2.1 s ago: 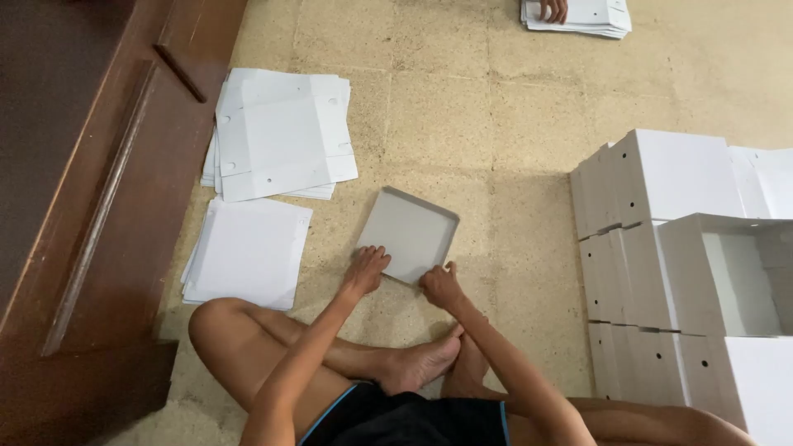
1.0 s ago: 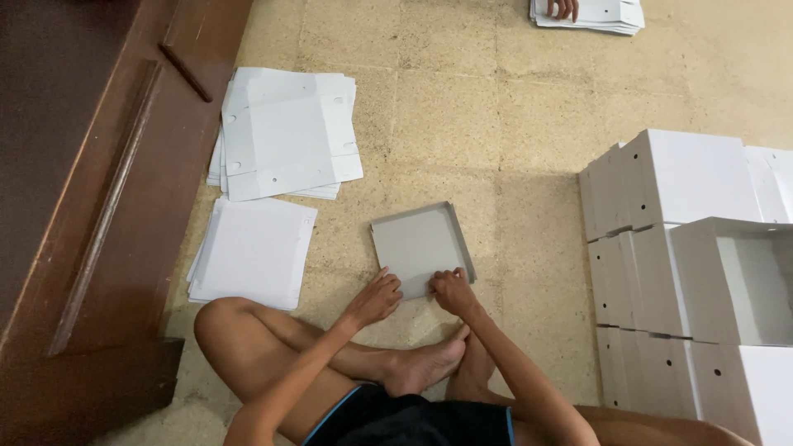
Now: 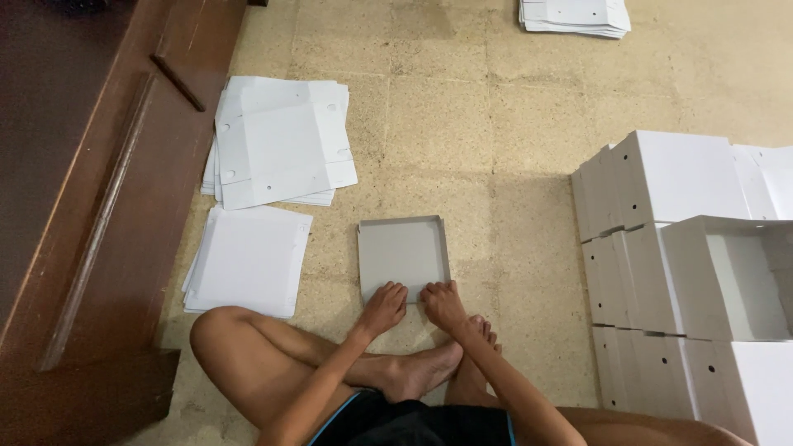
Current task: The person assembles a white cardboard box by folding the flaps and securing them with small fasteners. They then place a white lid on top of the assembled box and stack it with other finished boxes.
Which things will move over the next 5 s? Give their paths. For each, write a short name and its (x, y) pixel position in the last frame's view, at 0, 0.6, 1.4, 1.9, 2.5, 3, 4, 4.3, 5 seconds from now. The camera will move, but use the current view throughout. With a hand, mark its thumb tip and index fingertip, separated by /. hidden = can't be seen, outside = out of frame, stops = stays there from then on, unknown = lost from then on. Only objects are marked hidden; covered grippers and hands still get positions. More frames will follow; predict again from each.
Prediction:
shallow cardboard box lid with grey inside: (404, 260) (403, 259) (403, 259) (402, 258) (394, 244) (393, 235) (401, 240) stops
left hand: (406, 304)/(402, 303) (420, 302)/(418, 281) (448, 299)/(444, 290) (447, 294)/(443, 289) (443, 273)/(440, 264) (445, 261)/(435, 251) (452, 268)/(449, 261) (454, 271)/(451, 264) (456, 271)/(455, 269)
right hand: (430, 301)/(425, 301) (459, 263)/(461, 262) (448, 290)/(446, 285) (448, 289)/(445, 284) (449, 264)/(448, 260) (446, 257)/(443, 249) (455, 267)/(452, 258) stops

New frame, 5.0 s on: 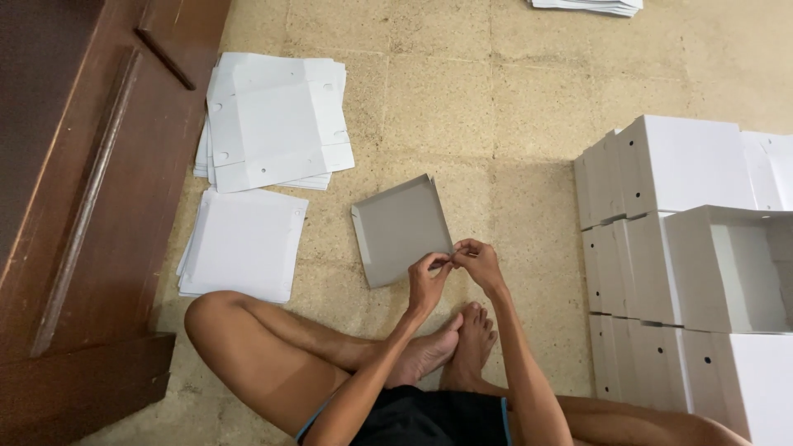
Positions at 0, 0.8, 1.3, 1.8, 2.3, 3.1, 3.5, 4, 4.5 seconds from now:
shallow cardboard box lid with grey inside: (401, 232) (400, 228) (400, 226) (399, 226) (396, 238) (391, 246) (424, 243) (426, 248) (431, 251)
left hand: (453, 262)/(452, 260) (450, 257)/(451, 254) (449, 257)/(450, 255) (446, 257)/(447, 255) (444, 277)/(439, 275) (420, 300)/(414, 305) (403, 301)/(407, 300) stops
right hand: (452, 260)/(452, 248) (449, 253)/(450, 246) (448, 251)/(447, 244) (448, 257)/(446, 246) (442, 275)/(439, 269) (422, 292)/(422, 298) (417, 301)/(416, 292) (419, 295)/(417, 297) (424, 299)/(422, 297)

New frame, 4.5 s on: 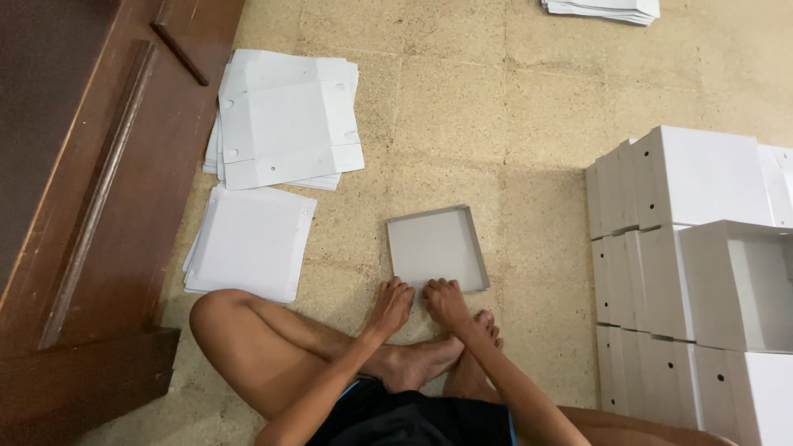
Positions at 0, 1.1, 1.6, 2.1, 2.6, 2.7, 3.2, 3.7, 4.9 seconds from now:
shallow cardboard box lid with grey inside: (437, 253) (437, 253) (436, 253) (433, 254) (419, 238) (423, 241) (425, 244) (427, 245) (432, 250)
left hand: (412, 297)/(409, 305) (411, 298)/(407, 305) (410, 298)/(407, 303) (407, 300)/(405, 302) (438, 304)/(438, 272) (420, 302)/(425, 270) (396, 281)/(395, 286) (394, 281)/(395, 284) (402, 286)/(398, 287)
right hand: (429, 300)/(427, 298) (437, 299)/(432, 297) (424, 301)/(420, 300) (458, 289)/(454, 294) (441, 293)/(434, 281) (454, 284)/(449, 282) (436, 296)/(427, 287) (449, 291)/(444, 292) (428, 295)/(422, 292)

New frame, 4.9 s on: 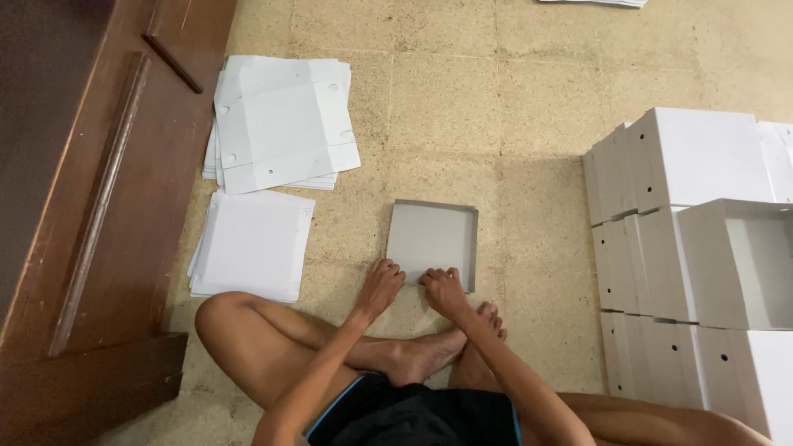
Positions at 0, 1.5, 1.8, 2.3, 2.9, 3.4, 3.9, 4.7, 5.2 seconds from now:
shallow cardboard box lid with grey inside: (431, 244) (428, 215) (427, 215) (425, 226) (429, 231) (438, 234) (429, 237) stops
left hand: (403, 280)/(399, 282) (395, 263)/(389, 258) (393, 257)/(389, 255) (390, 261)/(382, 249) (386, 267)/(382, 270) (399, 268)/(394, 274) (398, 279)/(395, 281) stops
right hand: (430, 288)/(424, 286) (474, 253)/(478, 250) (474, 249)/(477, 245) (466, 263)/(469, 262) (422, 279)/(412, 271) (450, 279)/(442, 277) (429, 278)/(424, 278) (429, 281)/(423, 278) (444, 281)/(442, 277)

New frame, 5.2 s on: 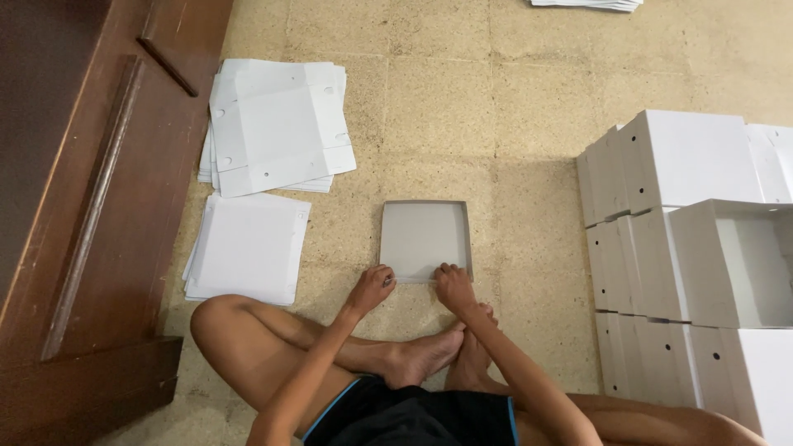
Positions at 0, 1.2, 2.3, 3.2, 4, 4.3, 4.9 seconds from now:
shallow cardboard box lid with grey inside: (425, 242) (428, 241) (433, 240) (433, 232) stops
left hand: (394, 279)/(390, 284) (394, 280)/(399, 267) (389, 277)/(378, 268) (392, 264)/(377, 259) (392, 263)/(379, 260) (395, 260)/(382, 257) (397, 262)/(391, 260)
right hand: (442, 283)/(440, 280) (398, 288)/(398, 274) (396, 282)/(396, 279) (396, 271)/(396, 268) stops

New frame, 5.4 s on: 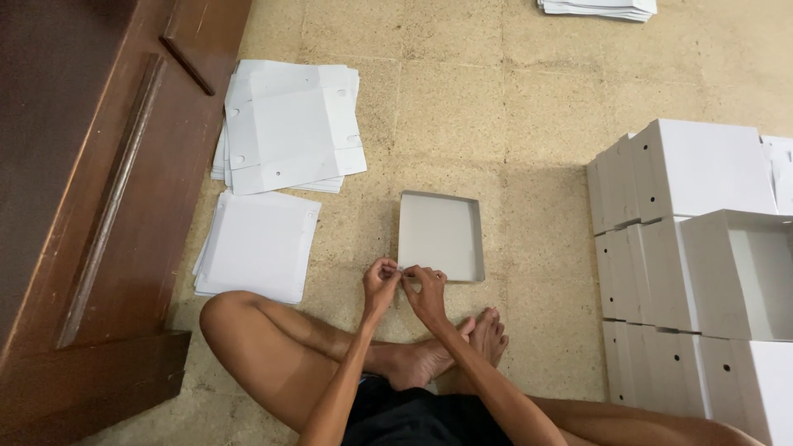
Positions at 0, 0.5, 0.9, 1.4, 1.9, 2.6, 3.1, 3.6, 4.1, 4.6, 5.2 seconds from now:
shallow cardboard box lid with grey inside: (440, 237) (439, 239) (439, 240) (439, 240) (440, 244) (442, 244) (454, 249) (423, 239) (406, 247) (413, 246) (418, 259)
left hand: (400, 273)/(397, 267) (396, 275)/(390, 273) (396, 277)/(389, 276) (397, 276)/(389, 274) (396, 277)/(389, 274) (399, 276)/(397, 271) (415, 288)/(412, 281) (396, 294)/(396, 273) (390, 282)/(394, 289) (430, 319)/(416, 293) (403, 298)/(400, 300)
right hand: (403, 278)/(402, 277) (403, 279)/(400, 279) (403, 281)/(399, 281) (402, 281)/(401, 280) (402, 283)/(401, 282) (401, 284)/(400, 283) (409, 291)/(411, 286) (423, 297)/(419, 292) (433, 297)/(428, 296) (413, 305)/(412, 303) (441, 295)/(434, 293)

